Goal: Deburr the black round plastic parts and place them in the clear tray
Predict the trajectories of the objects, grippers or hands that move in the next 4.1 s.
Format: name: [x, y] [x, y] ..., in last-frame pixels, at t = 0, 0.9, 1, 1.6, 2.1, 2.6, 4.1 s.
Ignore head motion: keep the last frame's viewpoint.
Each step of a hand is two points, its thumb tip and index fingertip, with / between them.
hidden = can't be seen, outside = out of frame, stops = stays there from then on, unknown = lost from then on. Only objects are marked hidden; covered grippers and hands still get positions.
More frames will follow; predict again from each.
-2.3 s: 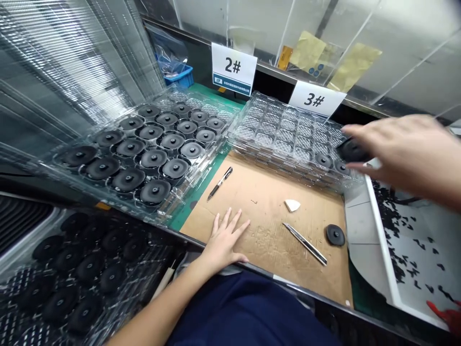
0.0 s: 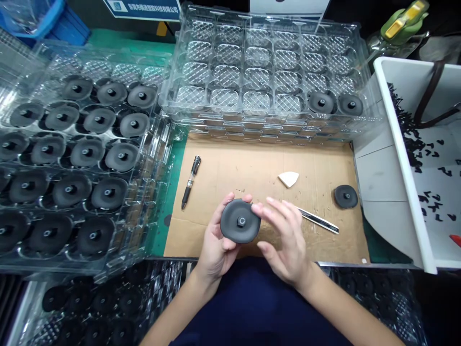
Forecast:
black round plastic part: [240, 222] [237, 219] [232, 213] [228, 201] [228, 201] [229, 201] [237, 217]
white wedge-shaped sponge: [289, 179] [286, 179] [283, 182] [235, 215] [235, 209] [245, 189] [233, 234]
left hand: [235, 246]/[232, 198] [230, 238]/[227, 202] [227, 229]/[223, 199] [229, 207]/[221, 191] [228, 207]/[221, 191] [228, 207]/[221, 191] [239, 233]/[232, 207]
right hand: [265, 246]/[272, 214] [284, 185]/[286, 171] [283, 185]/[281, 176] [244, 204]/[237, 201] [243, 203]/[237, 201] [244, 193]/[237, 192] [245, 240]/[230, 227]

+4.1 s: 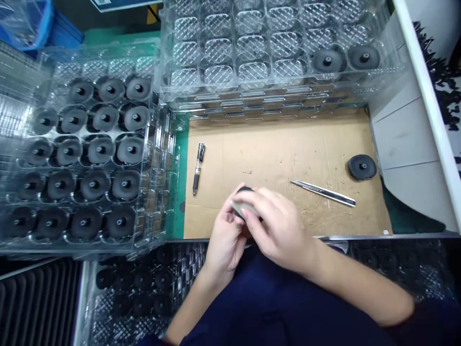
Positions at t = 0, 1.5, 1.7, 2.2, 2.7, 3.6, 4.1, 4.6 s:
black round plastic part: [243, 195] [263, 235] [259, 232] [243, 215] [250, 229] [247, 224] [254, 226] [262, 229]
white wedge-shaped sponge: [239, 208] [282, 201] [278, 220] [250, 238] hidden hidden hidden [259, 199]
left hand: [247, 209]/[238, 187] [256, 251]/[260, 204] [236, 250]/[256, 202] [257, 230]/[243, 194] [234, 239]/[246, 195] [257, 235]/[242, 197] unknown
right hand: [251, 212]/[235, 201] [283, 199]/[271, 195] [280, 213]/[271, 208] [252, 240]/[232, 232] [282, 222]/[254, 222] [259, 261]/[237, 255] [286, 235]/[262, 224] [272, 202]/[251, 195]

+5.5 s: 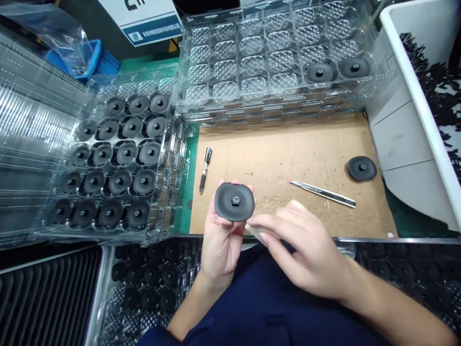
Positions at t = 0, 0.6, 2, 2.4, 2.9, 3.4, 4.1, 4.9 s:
black round plastic part: [235, 202] [237, 204] [271, 231] [273, 232] [263, 231] [248, 225] [249, 214] [253, 233]
white wedge-shaped sponge: [256, 232] [285, 211] [278, 191] [290, 212] [287, 216] [283, 221] [230, 231] [282, 212]
left hand: [236, 211]/[222, 185] [231, 218]/[227, 188] [268, 233]/[272, 205] [257, 234]/[273, 206] [258, 224]/[265, 208] [231, 233]/[248, 200] [252, 229]/[247, 195] [243, 237]/[254, 206]
right hand: [265, 241]/[250, 229] [288, 215]/[278, 201] [290, 199]/[272, 193] [290, 212]/[280, 206] [275, 219]/[252, 215] [288, 215]/[279, 210] [258, 246]/[238, 233] [283, 212]/[273, 206]

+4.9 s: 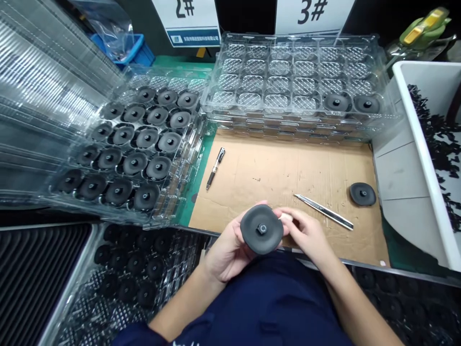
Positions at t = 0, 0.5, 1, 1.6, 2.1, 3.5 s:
black round plastic part: [261, 230] [259, 218] [254, 207] [231, 183] [256, 163] [300, 199]
white wedge-shaped sponge: [285, 219] [258, 210] [277, 207] [278, 196] hidden [269, 176]
left hand: [253, 231]/[264, 206] [259, 226]/[255, 192] [256, 220]/[244, 186] [221, 187]/[225, 168] [254, 168]/[240, 139] [319, 232]/[302, 170]
right hand: [286, 219]/[277, 212] [286, 225]/[268, 212] [280, 216]/[274, 197] [278, 194]/[271, 188] [272, 178]/[263, 174] [326, 200]/[334, 196]

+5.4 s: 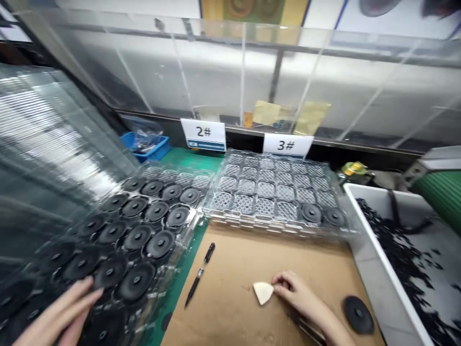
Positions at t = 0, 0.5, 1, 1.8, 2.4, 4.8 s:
white wedge-shaped sponge: [263, 292] [263, 292] [263, 292] [263, 292] [260, 304] hidden
black round plastic part: hidden hidden outside outside [236, 310] outside
right hand: [279, 287]/[274, 286] [369, 269]/[359, 245] unknown

